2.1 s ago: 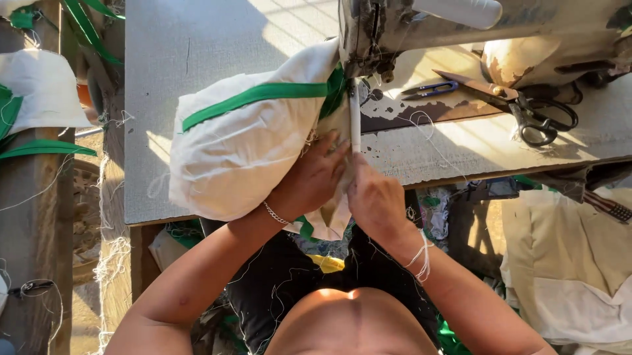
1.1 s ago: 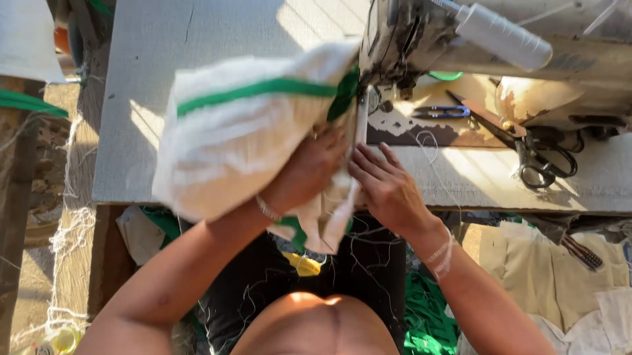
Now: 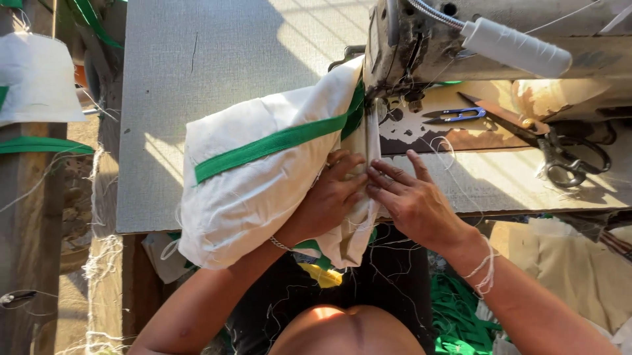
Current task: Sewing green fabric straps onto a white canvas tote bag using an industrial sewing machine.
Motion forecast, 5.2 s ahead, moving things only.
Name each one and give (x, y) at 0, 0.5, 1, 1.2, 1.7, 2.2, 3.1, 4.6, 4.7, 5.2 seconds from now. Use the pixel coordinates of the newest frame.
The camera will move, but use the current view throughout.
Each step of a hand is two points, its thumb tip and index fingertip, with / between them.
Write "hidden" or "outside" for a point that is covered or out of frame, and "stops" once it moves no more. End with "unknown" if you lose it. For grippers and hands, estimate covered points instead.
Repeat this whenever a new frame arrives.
white canvas tote bag with green straps: (276, 168) (278, 160) (280, 138) (276, 135) (264, 87) (261, 129) (267, 191) (251, 176) (253, 181) (254, 184)
left hand: (366, 193)/(372, 179) (370, 189)/(374, 169) (366, 172)/(372, 150) (365, 171)/(370, 147) (359, 137)/(343, 118) (313, 225)/(279, 200) (322, 298)/(328, 302) (351, 203)/(343, 198) (355, 222)/(345, 208) (338, 221)/(334, 204)
right hand: (378, 193)/(367, 189) (380, 185)/(370, 183) (377, 165)/(370, 164) (379, 164)/(371, 162) (378, 142)/(368, 132) (377, 234)/(371, 210) (399, 185)/(381, 181) (334, 264)/(338, 287) (335, 262)/(335, 284) (412, 194)/(416, 192)

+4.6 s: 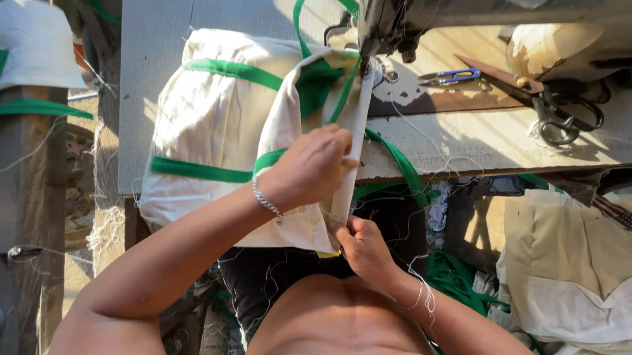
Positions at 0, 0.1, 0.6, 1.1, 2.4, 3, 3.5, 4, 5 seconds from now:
white canvas tote bag with green straps: (252, 136) (254, 141) (255, 142) (250, 143) (260, 146) (264, 155) (280, 160) (283, 156) (290, 146)
left hand: (350, 161)/(341, 157) (353, 180)/(344, 167) (337, 176)/(332, 159) (345, 163)/(351, 146) (351, 159)/(343, 155) (365, 190)/(351, 175) (373, 150)/(380, 135) (349, 169)/(369, 146) (352, 146)/(374, 124)
right hand: (334, 225)/(337, 247) (335, 222)/(335, 244) (409, 155)/(413, 153) (350, 160)/(356, 142) (386, 166)/(378, 153) (364, 160)/(352, 152) (377, 174)/(362, 166) (381, 177)/(367, 168) (371, 158)/(365, 145)

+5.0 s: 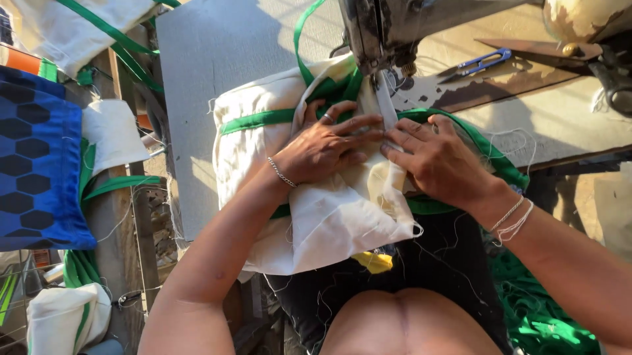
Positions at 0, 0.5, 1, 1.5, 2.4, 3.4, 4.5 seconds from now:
white canvas tote bag with green straps: (308, 173) (312, 175) (303, 169) (309, 178) (309, 179) (320, 194) (321, 188)
left hand: (366, 162)/(384, 135) (313, 124)/(314, 107) (238, 119)/(214, 105) (330, 144)/(331, 140) (351, 148)/(371, 125) (388, 155)/(384, 126) (371, 158)/(383, 133)
right hand: (394, 166)/(386, 154) (398, 168)/(386, 154) (402, 166)/(385, 151) (399, 166)/(384, 152) (395, 164)/(381, 154) (404, 156)/(379, 147) (398, 156)/(375, 151)

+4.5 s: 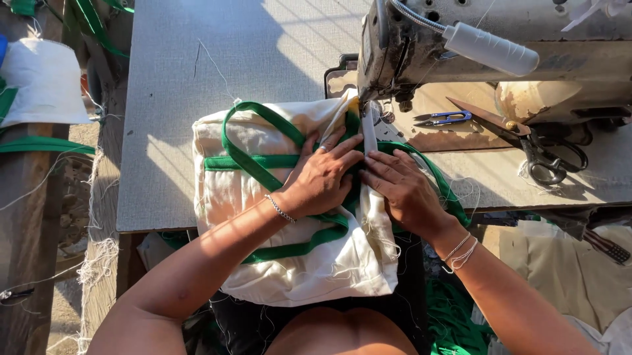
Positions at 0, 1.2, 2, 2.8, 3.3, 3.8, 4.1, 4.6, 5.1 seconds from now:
white canvas tote bag with green straps: (294, 199) (291, 203) (283, 204) (278, 198) (276, 201) (284, 197) (281, 198) stops
left hand: (347, 179)/(364, 159) (350, 175)/(360, 145) (351, 184)/(364, 155) (349, 182)/(359, 157) (339, 176)/(356, 165) (324, 163)/(323, 158) (318, 147)/(306, 137) (350, 176)/(355, 155) (350, 182)/(357, 149)
right hand: (374, 182)/(355, 173) (373, 188)/(357, 181) (367, 191)/(351, 180) (367, 191)/(351, 180) (368, 192)/(354, 186) (366, 191)/(356, 183) (368, 194)/(355, 182) stops

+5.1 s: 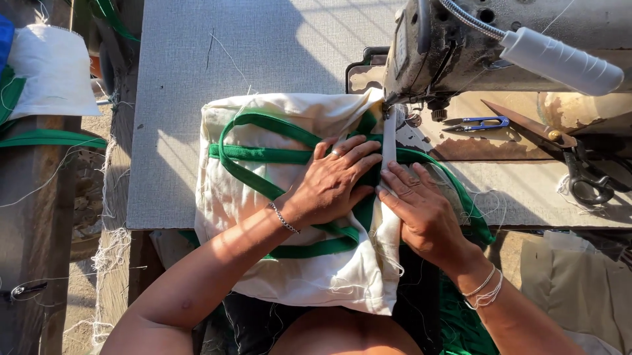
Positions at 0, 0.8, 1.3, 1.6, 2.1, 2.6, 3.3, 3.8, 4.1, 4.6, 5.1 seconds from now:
white canvas tote bag with green straps: (296, 199) (301, 196) (315, 191) (315, 188) (312, 182) (302, 186) (292, 191) (286, 212) (295, 203) (289, 188) (296, 184)
left hand: (372, 190)/(382, 157) (375, 191)/(388, 161) (377, 179)/(391, 148) (379, 168)/(391, 141) (377, 165)/(390, 138) (372, 175)/(386, 148) (332, 294)/(330, 284) (360, 327)/(359, 307) (285, 259)/(335, 246) (358, 254)/(355, 253) (356, 258)/(383, 235)
right hand: (391, 204)/(373, 192) (395, 206)/(379, 199) (401, 189)/(384, 182) (401, 179)/(385, 173) (401, 178)/(383, 169) (424, 251)/(430, 221) (427, 250)/(450, 229) (393, 268)/(401, 242) (367, 311)/(370, 310) (357, 303)/(350, 301) (379, 301)/(365, 301)

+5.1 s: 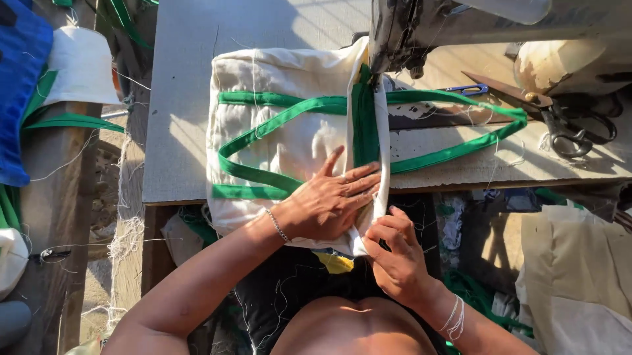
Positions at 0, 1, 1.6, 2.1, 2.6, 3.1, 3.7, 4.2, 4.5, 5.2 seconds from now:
left hand: (355, 209)/(378, 187) (352, 189)/(355, 181) (359, 195)/(363, 180) (360, 191)/(364, 189) (362, 214)/(375, 186) (351, 235)/(369, 207) (347, 254)/(368, 213) (358, 218)/(374, 209) (347, 222)/(372, 209) (340, 226)/(371, 205)
right hand: (377, 245)/(364, 245) (350, 245)/(356, 239) (357, 244)/(363, 241) (356, 250)/(355, 244) (361, 248)/(358, 245) (359, 249)/(357, 245) (358, 247)/(362, 245) (359, 246)/(364, 232) (408, 209)/(413, 166) (384, 160)/(371, 132)

